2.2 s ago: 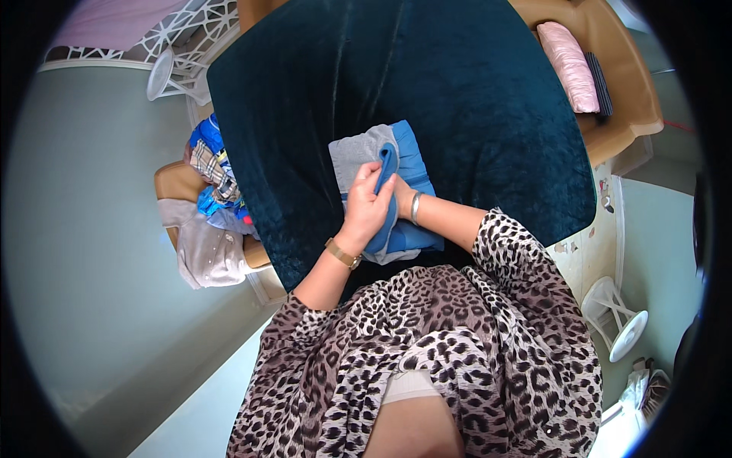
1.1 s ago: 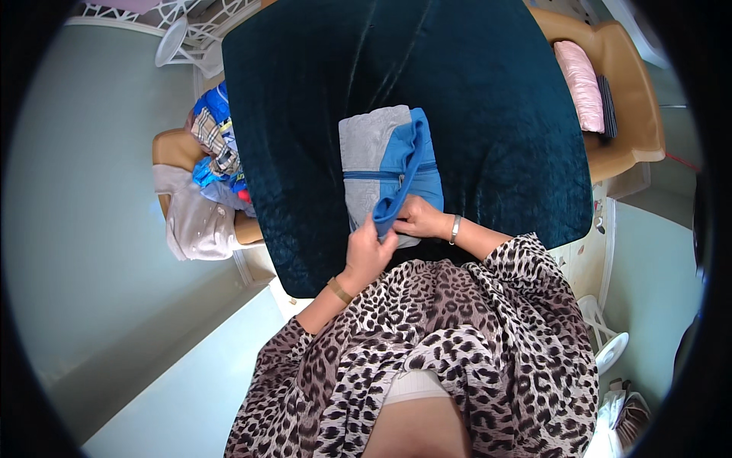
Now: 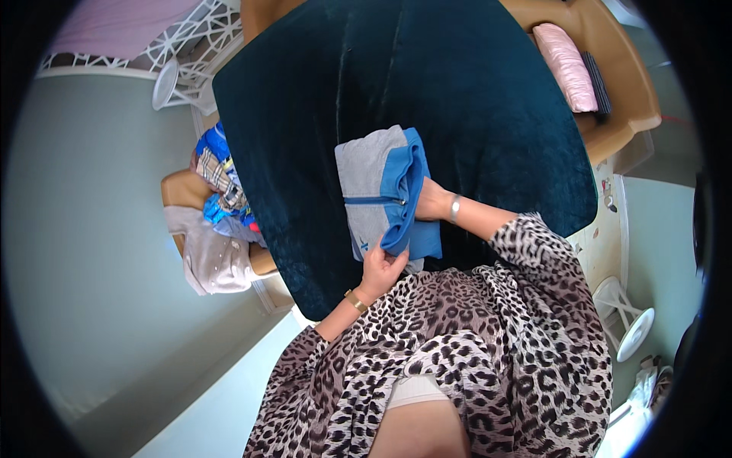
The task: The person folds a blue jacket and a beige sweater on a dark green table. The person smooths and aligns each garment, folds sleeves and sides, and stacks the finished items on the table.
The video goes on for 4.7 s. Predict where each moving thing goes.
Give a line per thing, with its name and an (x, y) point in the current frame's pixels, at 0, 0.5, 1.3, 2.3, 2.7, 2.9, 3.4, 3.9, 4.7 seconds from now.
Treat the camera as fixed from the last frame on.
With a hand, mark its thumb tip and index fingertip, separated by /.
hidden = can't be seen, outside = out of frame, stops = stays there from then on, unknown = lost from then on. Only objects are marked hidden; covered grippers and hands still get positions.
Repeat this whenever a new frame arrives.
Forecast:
left hand: (406, 251)/(401, 238) (417, 265)/(408, 252) (427, 253)/(415, 249) (424, 259)/(418, 241) (398, 242)/(392, 248) (400, 243)/(393, 250) (413, 238)/(410, 243) (420, 241)/(409, 204) (361, 195)/(358, 163)
right hand: (400, 209)/(389, 194) (381, 194)/(372, 174) (420, 168)/(412, 150) (456, 200)/(456, 195) (423, 249)/(418, 243) (410, 250)/(408, 246) (405, 255)/(407, 251) (431, 217)/(432, 214) (433, 242)/(442, 224)

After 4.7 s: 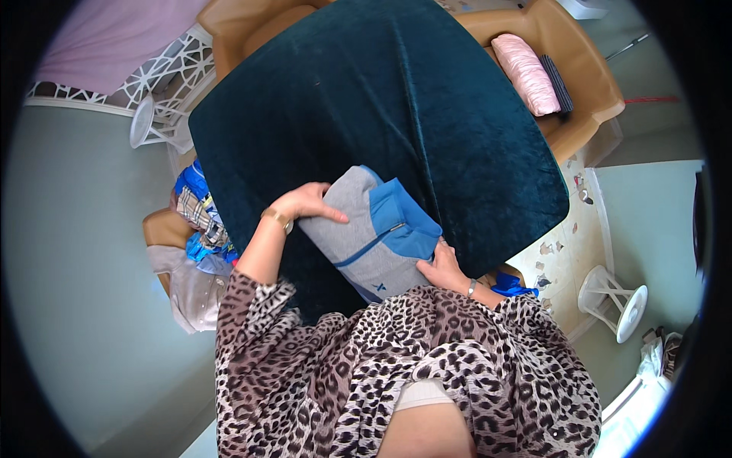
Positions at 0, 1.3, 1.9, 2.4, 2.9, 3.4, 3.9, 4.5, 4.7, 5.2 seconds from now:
blue and grey zip jacket: (371, 235) (383, 225) (386, 226) (378, 228) (366, 228) (360, 227) (365, 214) (374, 215) (382, 189) (330, 97)
left hand: (345, 223)/(337, 192) (345, 247)/(332, 230) (335, 241)/(333, 238) (384, 256)/(358, 233) (377, 257)/(344, 233) (336, 272)/(323, 271) (343, 252)/(340, 246) (326, 251)/(320, 229) (333, 226)/(328, 207) (286, 134)/(290, 128)
right hand: (418, 260)/(425, 242) (362, 181)/(369, 167) (332, 222)/(330, 205) (401, 226)/(381, 206) (392, 228)/(378, 200) (404, 196)/(412, 185) (396, 181)/(411, 179) (437, 198)/(422, 198) (447, 178)/(434, 174) (392, 86)/(388, 75)

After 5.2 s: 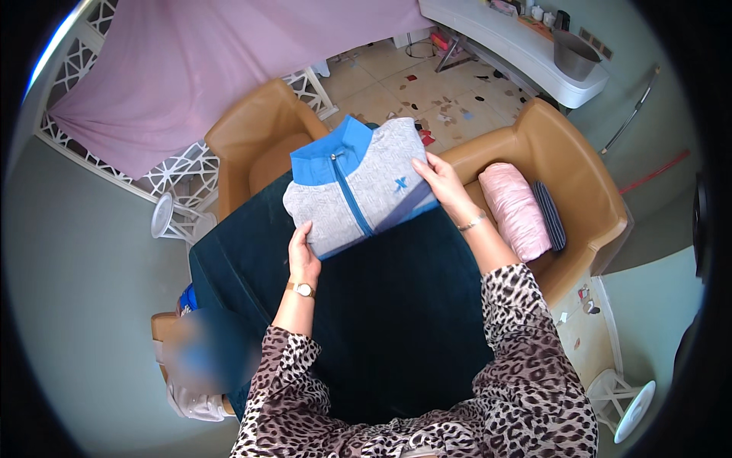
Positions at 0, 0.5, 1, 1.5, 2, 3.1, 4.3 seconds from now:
blue and grey zip jacket: (355, 187) (347, 209) (372, 173) stops
dark striped folded garment: (550, 215) (550, 215) (549, 238) (551, 228) (411, 305) (375, 199) (374, 198)
pink folded garment: (515, 211) (515, 211) (515, 211) (515, 211) (515, 211) (515, 211) (518, 238)
left hand: (310, 223)/(313, 219) (326, 234)/(307, 217) (399, 233)/(389, 203) (407, 231)/(396, 202) (353, 304)/(369, 303) (353, 206)/(336, 180) (418, 289)/(416, 260)
right hand: (413, 164)/(407, 158) (403, 210)/(410, 190) (544, 261)/(564, 247) (565, 246)/(571, 238) (451, 348)/(454, 327) (398, 188)/(406, 167) (536, 262)/(540, 265)

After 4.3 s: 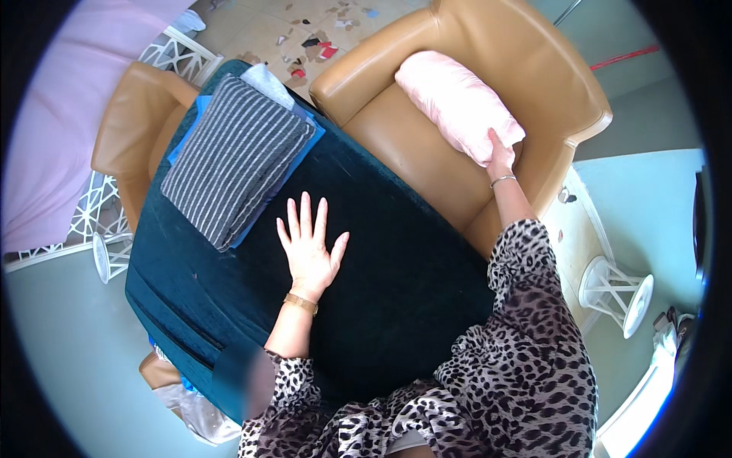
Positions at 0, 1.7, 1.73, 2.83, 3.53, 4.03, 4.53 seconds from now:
pink folded garment: (457, 105) (295, 230) (295, 231) (191, 353) stops
beige sweater with plaid cuffs: (198, 414) (198, 414) (198, 414) (198, 414) (198, 414) (204, 424) (171, 453)
left hand: (344, 234)/(323, 199) (294, 229)/(257, 202) (294, 228)/(257, 201) (285, 406)/(264, 403) (213, 427)/(198, 434) (201, 445)/(201, 441) (150, 457)/(142, 449)
right hand: (490, 129)/(497, 130) (317, 173)/(311, 138) (317, 172)/(312, 138) (348, 338)/(333, 326) (284, 428)/(269, 424) (276, 440)/(262, 433) (253, 429)/(257, 421)

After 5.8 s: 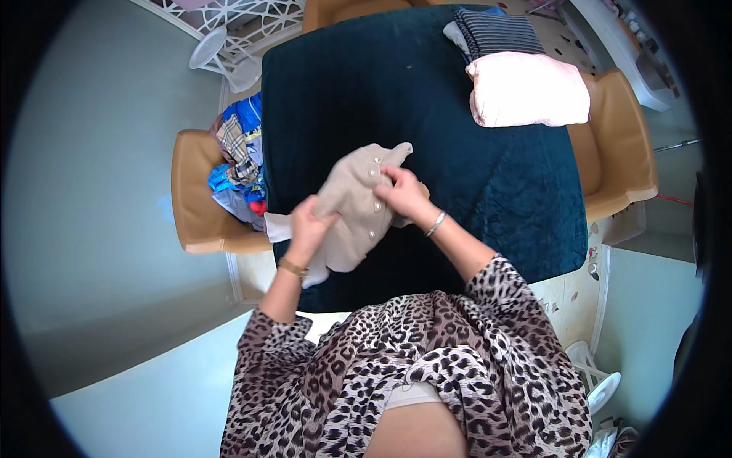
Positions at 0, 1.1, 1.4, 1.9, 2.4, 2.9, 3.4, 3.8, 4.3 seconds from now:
beige sweater with plaid cuffs: (355, 212) (377, 226) (365, 235) (365, 235) (365, 235) (389, 243) (402, 211) (406, 217) (385, 260)
left hand: (335, 215)/(328, 201) (343, 245)/(337, 232) (298, 233)/(290, 222) (335, 208)/(321, 193) (330, 218)/(313, 200) (335, 204)/(329, 189) (371, 231)/(369, 201) (389, 268)/(402, 235) (385, 302)/(391, 281)
right hand: (375, 187)/(373, 169) (378, 229)/(367, 202) (355, 233)/(343, 212) (356, 216)/(343, 191) (351, 221)/(338, 202) (338, 201)/(335, 192) (420, 162)/(432, 144) (435, 217)/(442, 201) (438, 276)/(414, 233)

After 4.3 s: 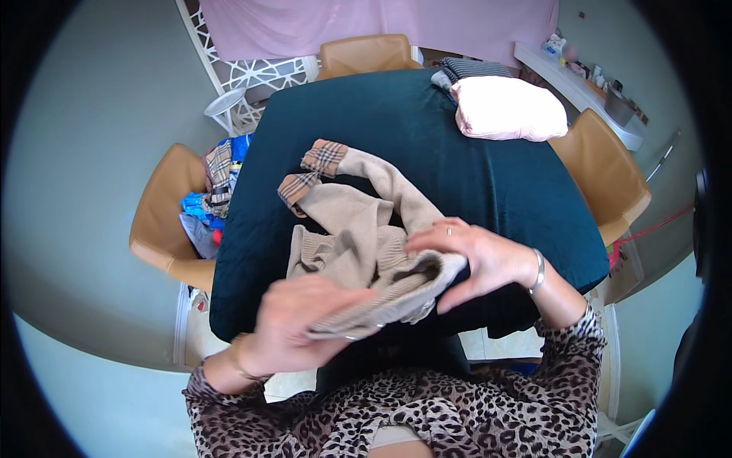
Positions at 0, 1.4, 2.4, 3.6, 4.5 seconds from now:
beige sweater with plaid cuffs: (366, 258) (358, 230) (358, 214) (382, 235) (353, 95)
left hand: (363, 334)/(373, 291) (278, 300)/(302, 275) (273, 289)/(276, 274) (292, 330)/(293, 318) (148, 35)/(163, 33)
right hand: (441, 314)/(408, 251) (455, 301)/(441, 261) (423, 199)/(432, 191) (537, 211)/(536, 214) (594, 48)/(580, 39)

